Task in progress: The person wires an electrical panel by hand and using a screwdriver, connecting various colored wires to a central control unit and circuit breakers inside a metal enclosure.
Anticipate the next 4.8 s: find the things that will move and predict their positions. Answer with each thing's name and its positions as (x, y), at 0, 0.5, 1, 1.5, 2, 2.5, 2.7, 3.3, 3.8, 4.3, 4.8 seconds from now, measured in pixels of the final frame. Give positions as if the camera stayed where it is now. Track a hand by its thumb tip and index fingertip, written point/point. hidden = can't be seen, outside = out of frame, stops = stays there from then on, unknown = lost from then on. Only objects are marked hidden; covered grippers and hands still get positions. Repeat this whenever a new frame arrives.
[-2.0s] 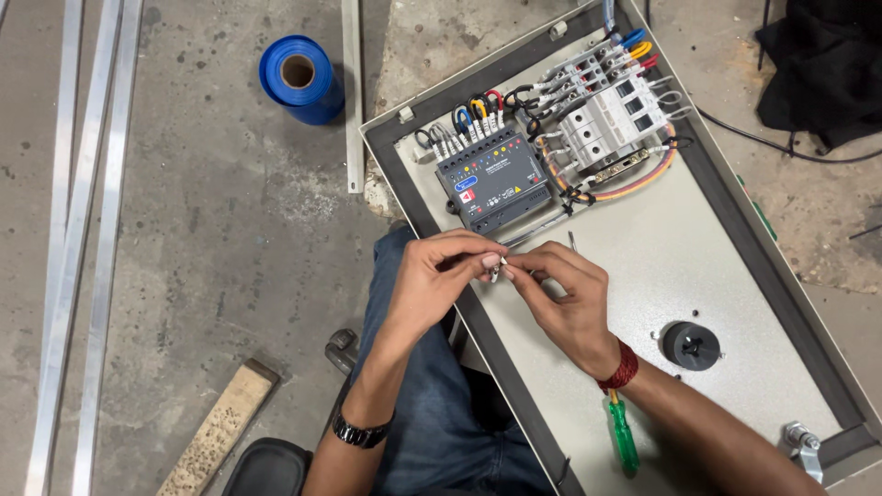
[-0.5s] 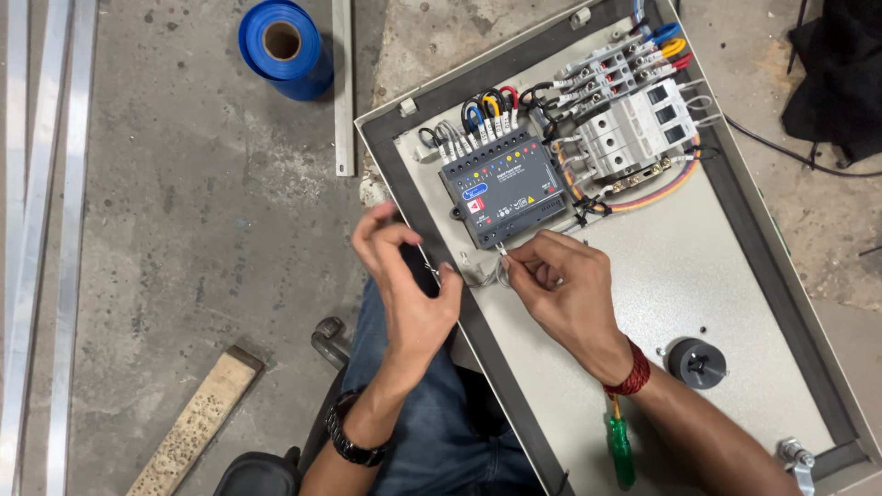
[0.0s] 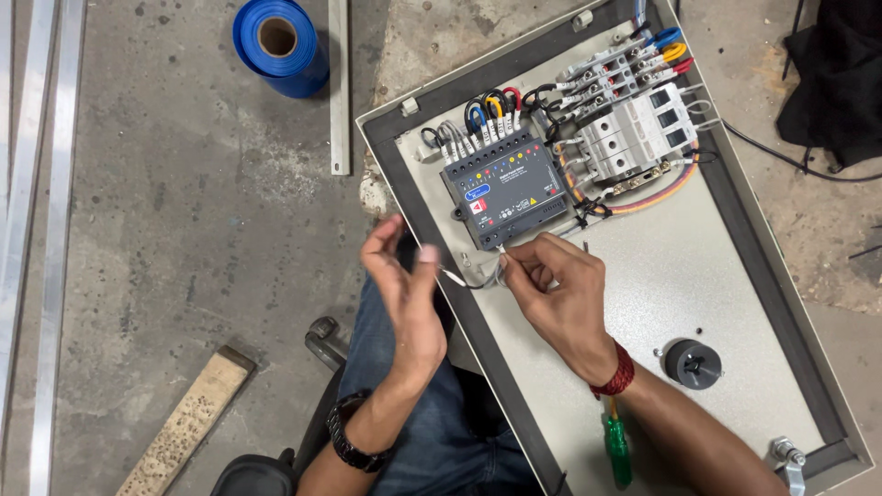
green-handled screwdriver with yellow shaft: (612, 404) (612, 404) (612, 404) (612, 404) (612, 404) (795, 389) (793, 290) (706, 235) (646, 309) (672, 352) (625, 284)
grey wire with white ferrule: (502, 256) (503, 257) (506, 255) (512, 265) (508, 240) (522, 256) (533, 276) (538, 282) stops
left hand: (429, 253)/(395, 223) (451, 264)/(445, 243) (457, 264)/(448, 242) (455, 264)/(446, 242) (448, 252)/(426, 225) (525, 277)/(518, 259) (528, 286)/(528, 281) stops
right hand: (505, 259)/(509, 258) (502, 253)/(507, 251) (508, 248)/(512, 248) (515, 268)/(521, 265) (597, 390)/(627, 387) outside outside (877, 205)/(788, 192) (638, 319)/(653, 255) (699, 389)/(583, 312) (660, 317)/(646, 262)

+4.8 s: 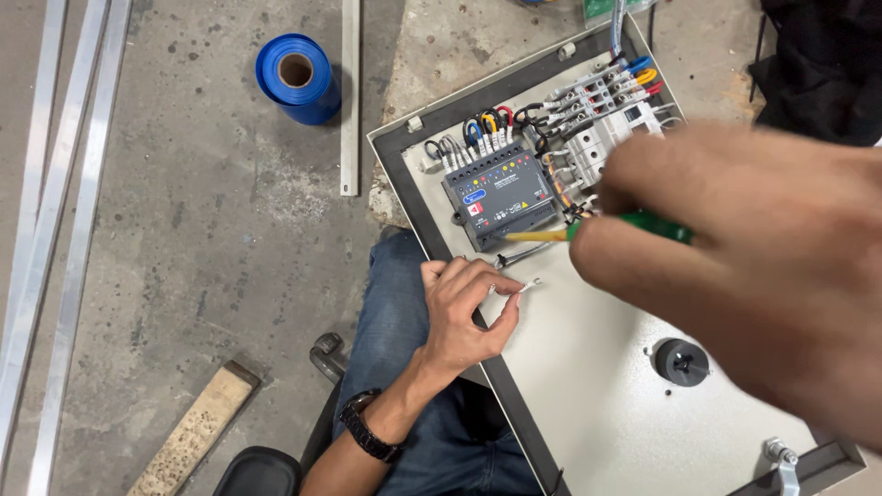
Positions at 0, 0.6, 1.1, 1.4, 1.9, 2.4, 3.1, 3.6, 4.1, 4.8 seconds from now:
green-handled screwdriver with yellow shaft: (568, 234) (550, 236) (548, 230) (549, 238) (704, 302) (631, 349) stops
grey wire with white ferrule: (525, 287) (525, 285) (526, 285) (527, 286) (513, 262) (503, 258) (504, 243) stops
black wire with white ferrule: hidden hidden hidden hidden (484, 275) (484, 276) (486, 276) (456, 267) stops
left hand: (517, 294)/(514, 293) (516, 293)/(513, 292) (517, 295)/(514, 293) (517, 295)/(513, 293) (507, 277)/(505, 261) (498, 270)/(495, 261) (471, 266)/(476, 246) (467, 244)/(463, 231) (452, 255)/(411, 210) (443, 261)/(414, 236)
right hand: (612, 285)/(596, 238) (619, 295)/(586, 227) (616, 269)/(563, 204) (615, 292)/(579, 226) (766, 374)/(772, 375) (617, 358)/(607, 339) (508, 252)/(512, 240) (499, 250)/(506, 242) (495, 244)/(504, 242) (552, 238)/(554, 237)

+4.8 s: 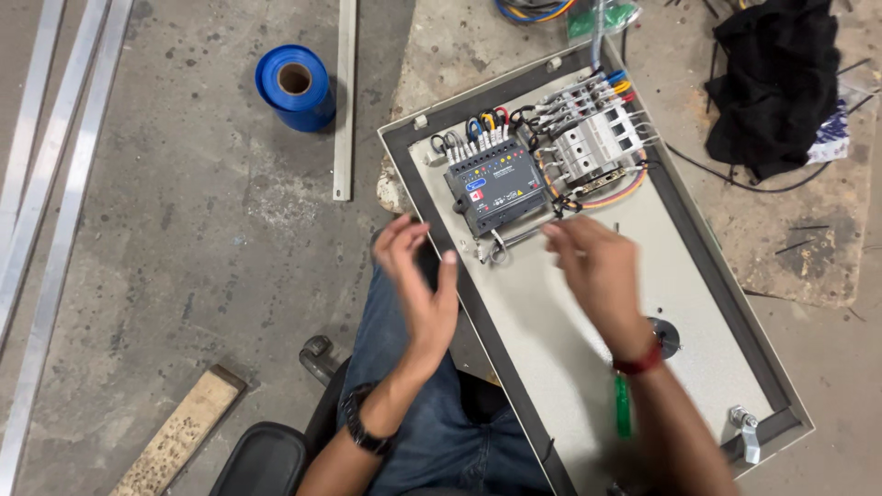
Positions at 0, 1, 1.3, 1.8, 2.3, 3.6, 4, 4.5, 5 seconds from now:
green-handled screwdriver with yellow shaft: (622, 383) (679, 355) (769, 306) (777, 315) (756, 242) (605, 152) (544, 180) (530, 245) (538, 278)
left hand: (446, 254)/(423, 228) (502, 255)/(494, 233) (504, 252)/(496, 232) (496, 244)/(488, 229) stops
right hand: (544, 233)/(545, 233) (698, 378)/(708, 360) (761, 363)/(775, 376) (732, 356)/(758, 382) (796, 294)/(816, 261) (671, 151)/(707, 79) (598, 209)/(577, 178) (521, 259)/(543, 201) (515, 225)/(536, 143)

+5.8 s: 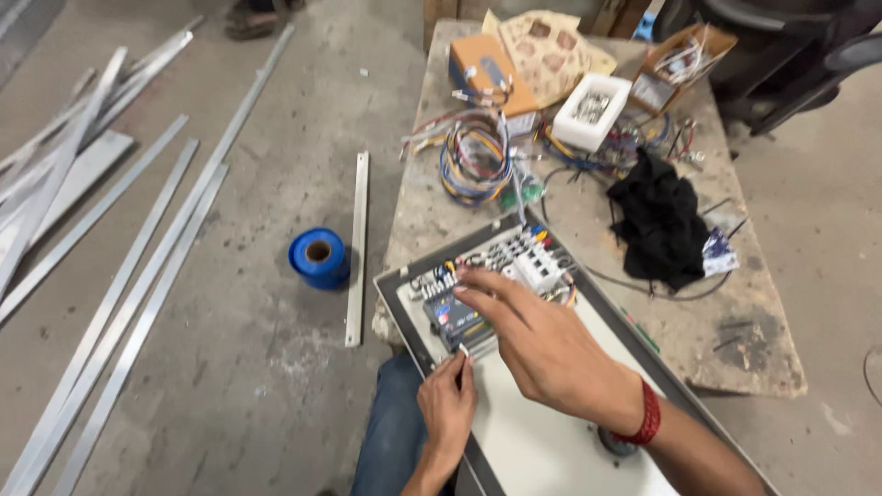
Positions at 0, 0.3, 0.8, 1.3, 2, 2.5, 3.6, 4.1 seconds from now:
green-handled screwdriver with yellow shaft: (478, 324) (488, 332) (464, 336) (456, 317) (459, 301) (463, 299) (452, 311) (453, 303)
grey wire with white ferrule: (464, 353) (465, 357) (462, 352) (458, 348) (456, 341) stops
left hand: (466, 360)/(461, 350) (467, 365)/(465, 355) (465, 361)/(463, 353) (462, 358)/(462, 347) (460, 349)/(457, 338) stops
right hand: (511, 335)/(478, 304) (480, 342)/(488, 306) (468, 333)/(495, 315) (455, 325)/(448, 291) (439, 309)/(448, 257) (470, 292)/(468, 269) (453, 300)/(459, 287) (464, 293)/(447, 271)

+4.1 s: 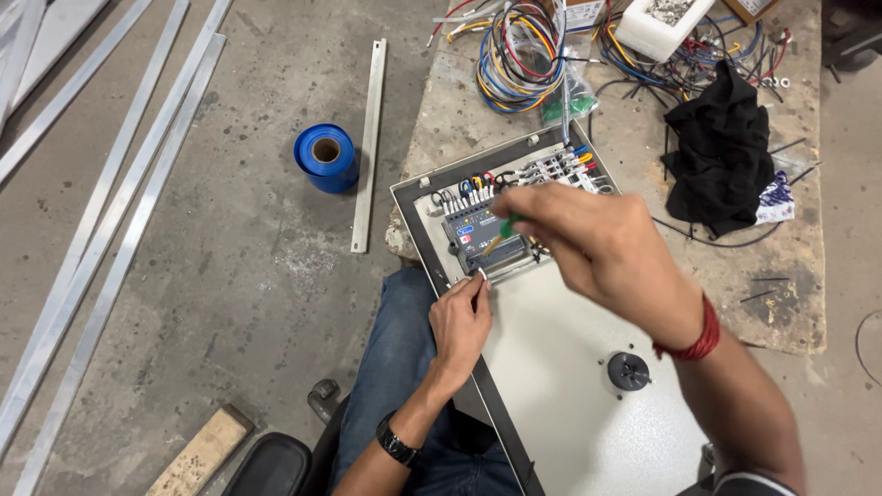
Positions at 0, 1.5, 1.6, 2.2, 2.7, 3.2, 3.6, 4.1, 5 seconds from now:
green-handled screwdriver with yellow shaft: (499, 237) (507, 239) (511, 217) (524, 239) (593, 332) (586, 328) (574, 350) (573, 351) hidden
black wire with white ferrule: hidden hidden hidden hidden (469, 298) (465, 289) (471, 289) (468, 278) (472, 293)
left hand: (484, 283)/(483, 271) (484, 286)/(482, 279) (484, 287)/(483, 279) (482, 283)/(481, 273) (465, 312)/(452, 296) (466, 301)/(459, 285) (473, 295)/(472, 287) (471, 291)/(470, 288) (468, 282)/(469, 280)
right hand: (514, 226)/(496, 197) (522, 186)/(503, 204) (534, 172)/(519, 214) (612, 169)/(578, 188) (493, 285)/(503, 281) (494, 283)/(502, 281) (480, 290)/(493, 284) (484, 289)/(491, 287) (478, 306)/(481, 294)

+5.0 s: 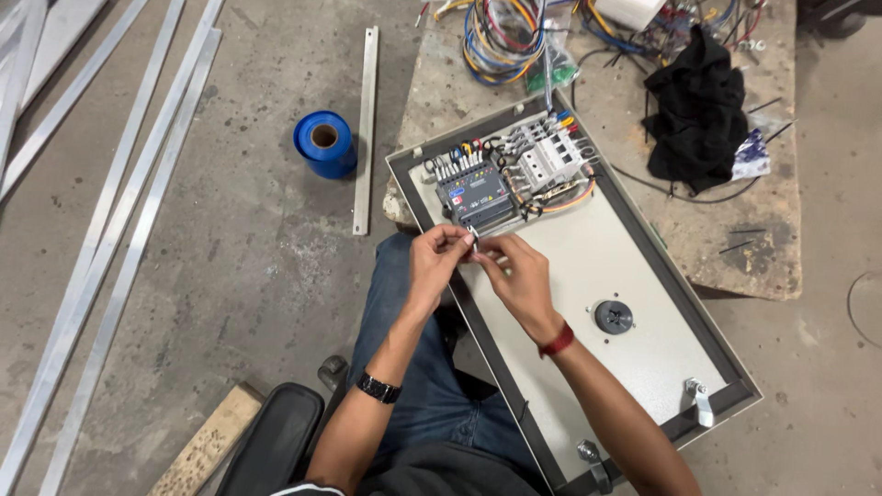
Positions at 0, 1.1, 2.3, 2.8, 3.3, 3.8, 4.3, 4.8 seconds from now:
green-handled screwdriver with yellow shaft: hidden (556, 181) (466, 179) (479, 190) (483, 193) (482, 180) stops
left hand: (467, 237)/(469, 236) (469, 244)/(460, 229) (468, 213)/(476, 200) (469, 214)/(478, 206) (477, 219)/(483, 194) (494, 181)/(484, 172) (495, 192)/(485, 186) (494, 202)/(492, 174)
right hand: (477, 253)/(479, 242) (567, 165)/(634, 125) (452, 180)/(451, 134) (490, 111)/(487, 163) (501, 147)/(511, 189) (476, 142)/(482, 111) (489, 152)/(482, 120) (481, 161)/(489, 107)

